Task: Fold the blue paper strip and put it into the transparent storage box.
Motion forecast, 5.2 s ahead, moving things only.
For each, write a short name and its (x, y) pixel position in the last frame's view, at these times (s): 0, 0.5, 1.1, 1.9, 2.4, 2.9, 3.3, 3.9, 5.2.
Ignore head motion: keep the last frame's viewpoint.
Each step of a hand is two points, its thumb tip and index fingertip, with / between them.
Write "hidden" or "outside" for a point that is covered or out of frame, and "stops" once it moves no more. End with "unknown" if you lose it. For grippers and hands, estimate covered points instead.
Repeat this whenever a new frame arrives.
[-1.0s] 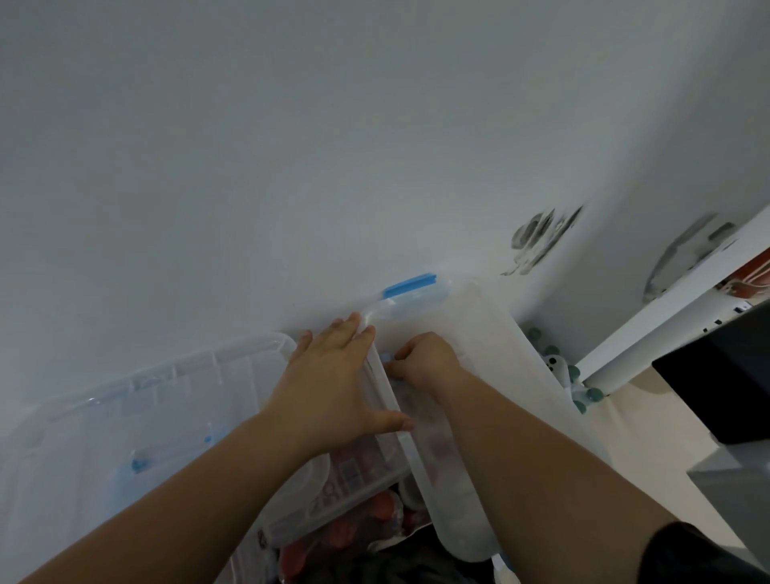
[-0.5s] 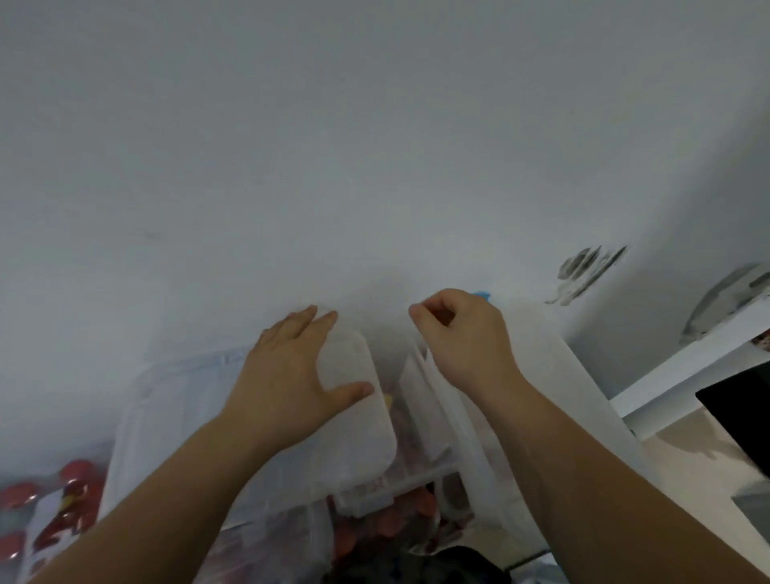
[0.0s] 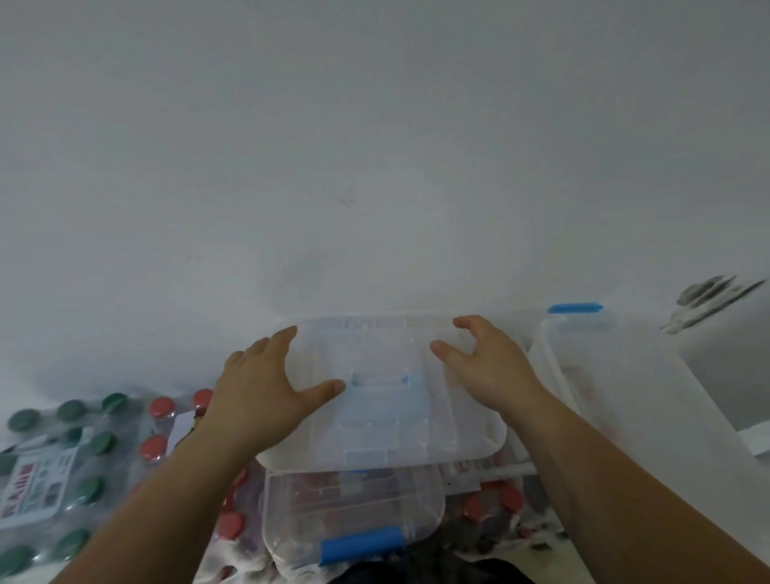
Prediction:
translucent box lid with blue handle: (381, 390) (484, 335) (719, 378) (692, 453) (635, 421) (635, 424) (625, 422) (641, 414) (635, 429)
left hand: (344, 379)/(292, 325) (426, 303)/(342, 220) (614, 281)/(583, 268) (599, 372)/(605, 349) (635, 430)/(617, 365) (611, 419)/(602, 361) (597, 417)/(599, 362) (695, 550)/(739, 489) (589, 354)/(581, 308)
right hand: (432, 338)/(454, 318) (644, 268)/(632, 270) outside outside (746, 528)/outside (736, 520)/outside (728, 515)/outside (759, 540)/(764, 530) (608, 384)/(629, 354)

